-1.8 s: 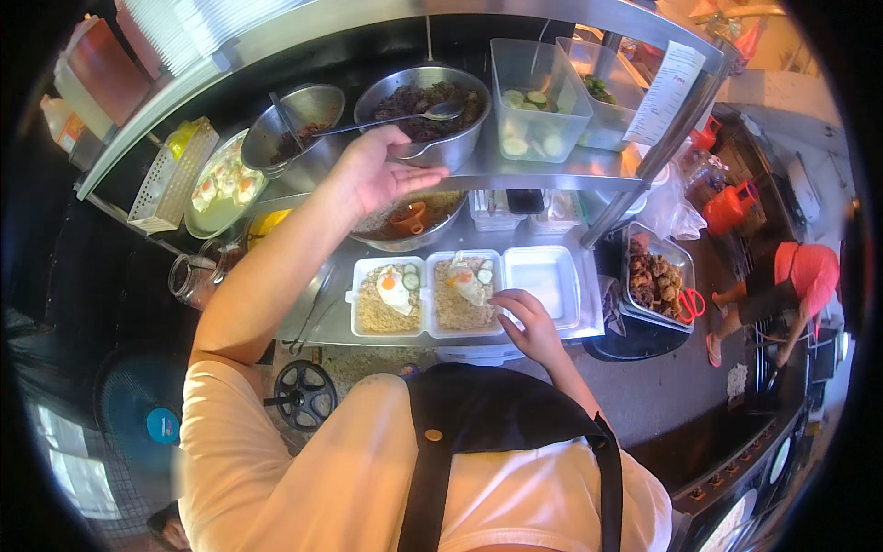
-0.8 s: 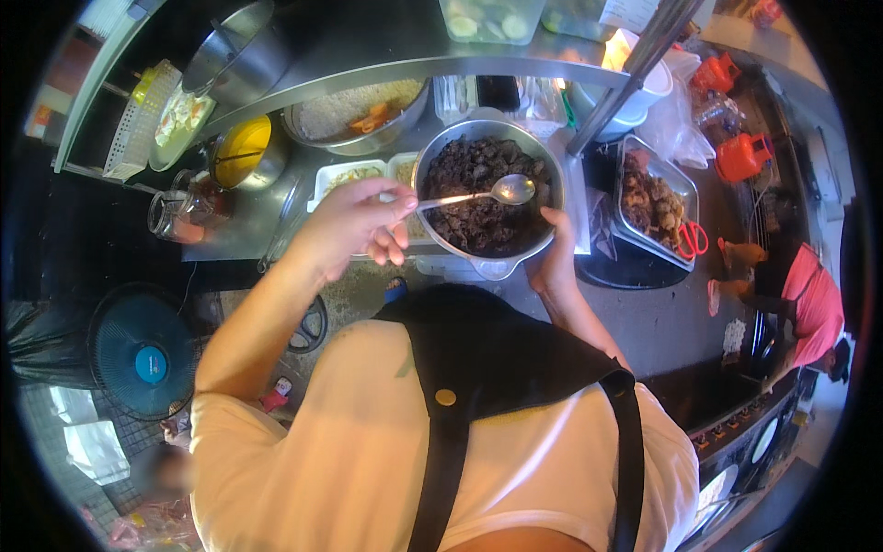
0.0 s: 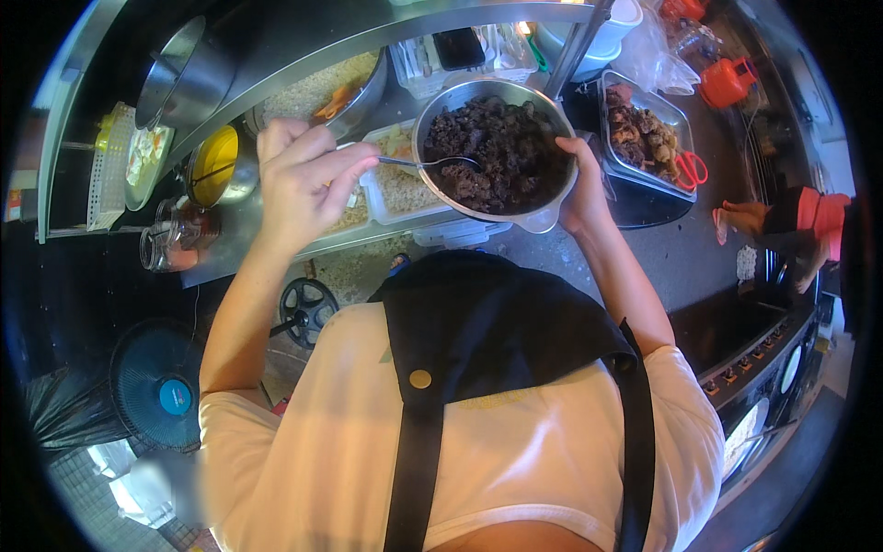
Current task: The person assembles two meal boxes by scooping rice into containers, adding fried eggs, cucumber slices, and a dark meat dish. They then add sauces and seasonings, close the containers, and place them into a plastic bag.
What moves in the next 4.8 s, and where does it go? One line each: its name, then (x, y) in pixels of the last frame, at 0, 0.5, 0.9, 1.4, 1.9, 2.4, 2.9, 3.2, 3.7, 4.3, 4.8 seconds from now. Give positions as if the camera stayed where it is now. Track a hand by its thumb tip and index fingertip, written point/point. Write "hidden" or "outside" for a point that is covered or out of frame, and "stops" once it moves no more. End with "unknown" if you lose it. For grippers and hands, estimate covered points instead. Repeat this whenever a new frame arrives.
metal pot of dark meat: (494, 149) (459, 157) (461, 151) (472, 125) (460, 126) (470, 125) (531, 140) (530, 147) (475, 157) (456, 147) (472, 141)
long metal spoon: (421, 164) (408, 182) (419, 158) (424, 154) (415, 151) (403, 134) (390, 178) (393, 172) (445, 145) (421, 176) (392, 156)
left hand: (368, 165)/(374, 151) (378, 180)/(375, 172) (376, 160)/(373, 154) (395, 157)/(392, 151) (382, 152)/(377, 149) (370, 138)/(365, 135) (365, 182)/(365, 179) (365, 174)/(368, 167) (409, 157)/(422, 147) (394, 176)/(396, 170) (359, 161)/(360, 153)
right hand: (563, 137)/(530, 130) (515, 140)/(496, 140) (518, 133)/(497, 134) (525, 118)/(506, 120) (511, 120)/(496, 125) (524, 122)/(509, 122) (582, 143)/(567, 138) (582, 150)/(567, 146) (529, 148)/(516, 148) (511, 138)/(496, 137) (526, 135)/(512, 134)

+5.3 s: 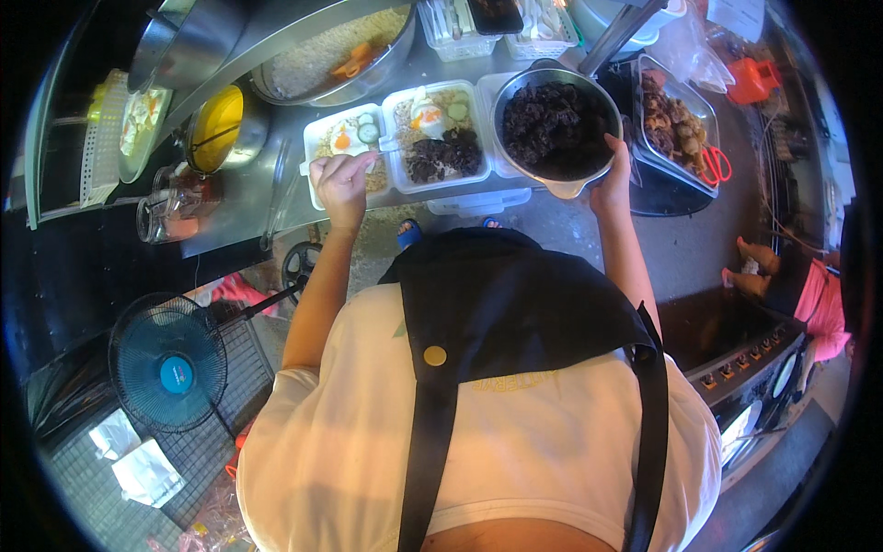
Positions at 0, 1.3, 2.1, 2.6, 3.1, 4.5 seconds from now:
metal pot of dark meat: (556, 127) (506, 123) (583, 159) (530, 123) outside hidden
long metal spoon: (393, 149) (434, 119) (389, 152) (474, 117) outside hidden
metal pot of reddish meat: (186, 39) (186, 39) (186, 39) (186, 39) (186, 39) (482, 156)
long metal spoon: (165, 21) (165, 21) (165, 21) (165, 21) (165, 21) (446, 173)
left hand: (369, 162)/(371, 155) (392, 123)/(394, 115) (359, 165)/(362, 160) (340, 124)/(260, 16) (149, 127)/(189, 105) (380, 177)/(396, 139)
right hand: (611, 134)/(593, 126) (570, 119)/(552, 117) (637, 171)/(618, 159) (626, 100)/(579, 84) outside (589, 123)/(527, 95)

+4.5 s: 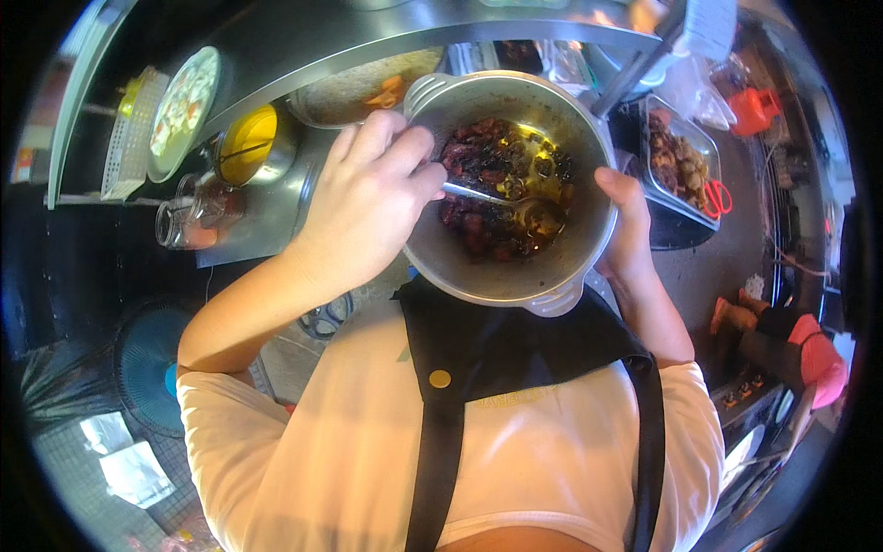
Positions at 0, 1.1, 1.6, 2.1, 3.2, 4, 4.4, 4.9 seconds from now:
metal pot of reddish meat: (508, 190) (543, 188) (505, 175) (442, 170) (538, 223) (475, 216) (441, 197) (441, 175)
long metal spoon: (490, 200) (533, 196) (481, 231) (377, 219) (364, 197) (375, 180) (391, 226) (378, 224)
left hand: (425, 201)/(442, 169) (445, 210)/(482, 190) (419, 238)/(448, 225) (355, 222)/(365, 216) (340, 201)/(346, 194) (329, 197)/(340, 181) (356, 222)/(378, 217) (352, 230)/(363, 221)
right hand: (605, 163)/(552, 138) (630, 153)/(595, 145) (577, 139)/(547, 137) (485, 139)/(464, 138) (603, 240)/(586, 219) (544, 215)/(526, 198) (492, 181)/(477, 169) (492, 171)/(482, 163)

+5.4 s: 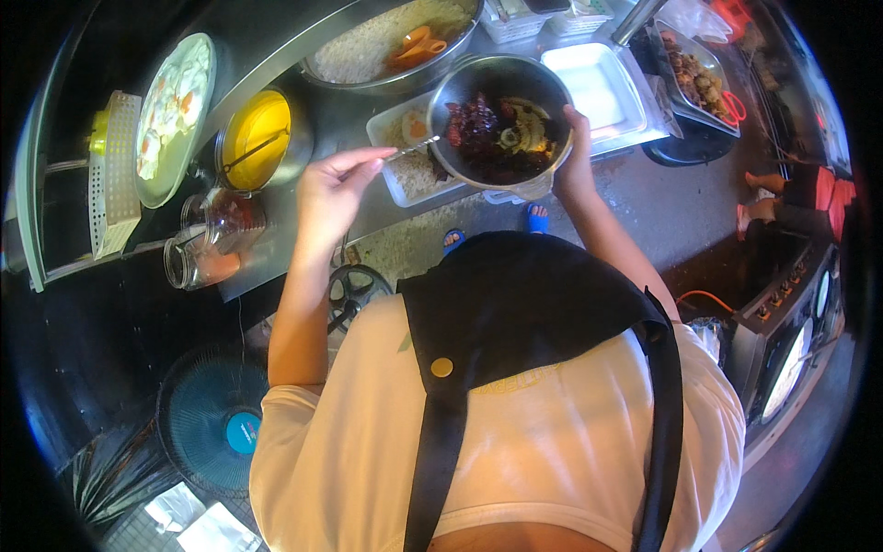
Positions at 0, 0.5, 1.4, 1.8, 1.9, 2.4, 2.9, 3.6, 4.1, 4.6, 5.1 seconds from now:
metal pot of reddish meat: (499, 123) (570, 124) (474, 156) (485, 150) (493, 140) (490, 126) (482, 125) (480, 135) (532, 127) (595, 141) (574, 155)
long metal spoon: (421, 145) (399, 170) (468, 151) (463, 162) (462, 165) (468, 181) (439, 161) (441, 154) (379, 157) (379, 180) (374, 175)
left hand: (378, 164)/(387, 152) (356, 206)/(368, 186) (414, 176)/(446, 158) (405, 179)/(432, 166) (411, 184)/(433, 171) (425, 198)/(441, 187) (405, 172)/(413, 162) (404, 168)/(409, 160) (345, 187)/(350, 172) (356, 234)/(364, 207) (348, 218)/(351, 206)
right hand: (567, 110)/(543, 103) (638, 130)/(609, 115) (543, 125)/(515, 98) (550, 117)/(525, 98) (554, 111)/(530, 98) (550, 102)/(532, 97) (550, 102)/(526, 99) (546, 109)/(525, 106) (602, 119)/(581, 112) (661, 147)/(633, 130) (646, 147)/(618, 134)

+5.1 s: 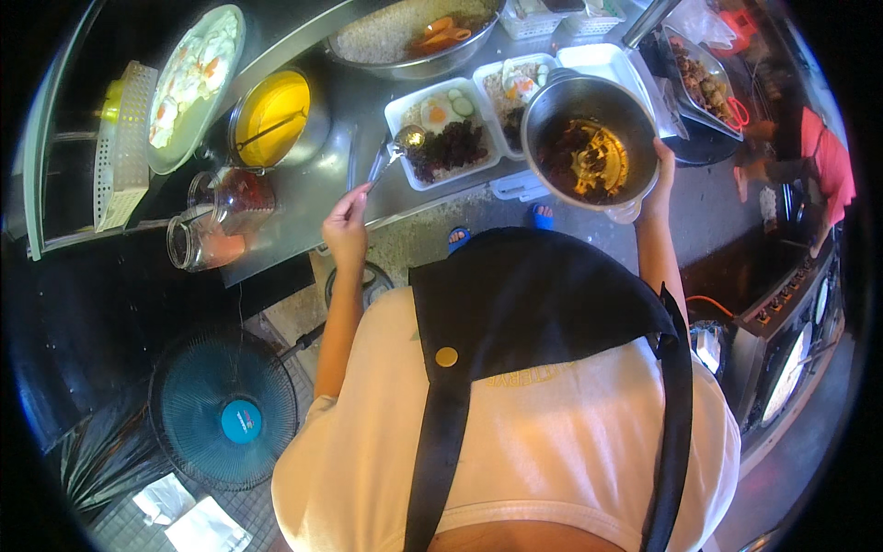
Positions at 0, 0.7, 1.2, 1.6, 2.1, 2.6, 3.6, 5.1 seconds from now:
metal pot of reddish meat: (590, 144) outside outside stops
long metal spoon: (390, 157) outside outside outside outside outside hidden hidden
small clear sauce cup with hinged lid: hidden hidden hidden hidden hidden hidden (180, 251) (201, 204)
left hand: (363, 197)/(367, 186) (263, 253)/(227, 237) (142, 214)/(132, 201) (109, 152)/(105, 152) (114, 149)/(111, 147) (130, 173)/(123, 155) (183, 261)/(176, 244) (180, 239)/(180, 242)
right hand: (658, 140)/(631, 128) outside outside (575, 58)/(544, 38) (654, 145)/(646, 105) (420, 125)/(419, 80) (196, 233)/(181, 228) (204, 194)/(216, 206)

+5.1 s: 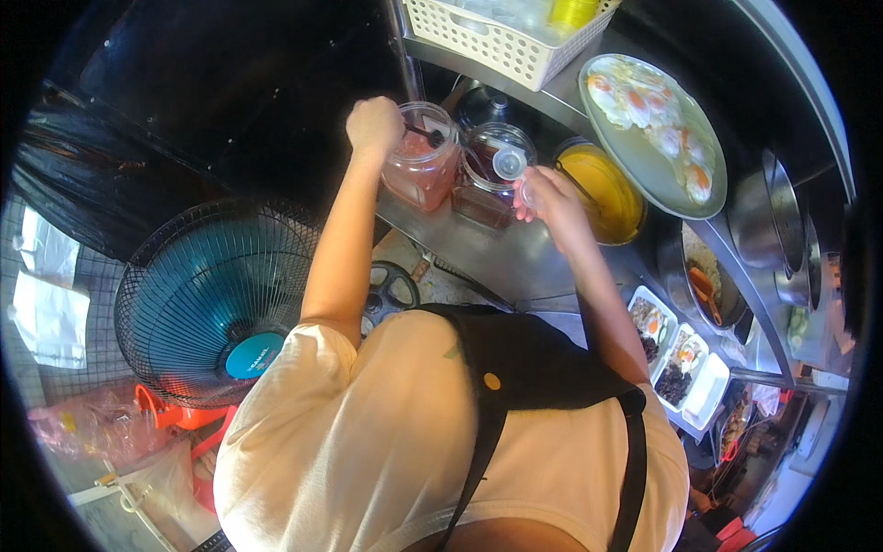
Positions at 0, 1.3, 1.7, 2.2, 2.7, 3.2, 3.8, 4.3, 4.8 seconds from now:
small clear sauce cup with hinged lid: (510, 164) (474, 131) (473, 132) (473, 132) (493, 147) (563, 278) (657, 357) (676, 370) (647, 348)
left hand: (396, 120)/(390, 120) (367, 147)/(360, 147) (386, 147)/(378, 141) (394, 152)/(388, 146) (413, 140)/(413, 118) (554, 291)/(580, 268) (655, 369)/(673, 359) (674, 382)/(689, 367) (648, 341)/(649, 337)
right hand: (531, 169)/(516, 186) (490, 129)/(485, 143) (487, 132)/(483, 145) (487, 133)/(481, 146) (513, 150)/(506, 168) (583, 277)/(571, 296) (690, 354)/(647, 370) (680, 377)/(678, 371) (659, 359)/(656, 357)

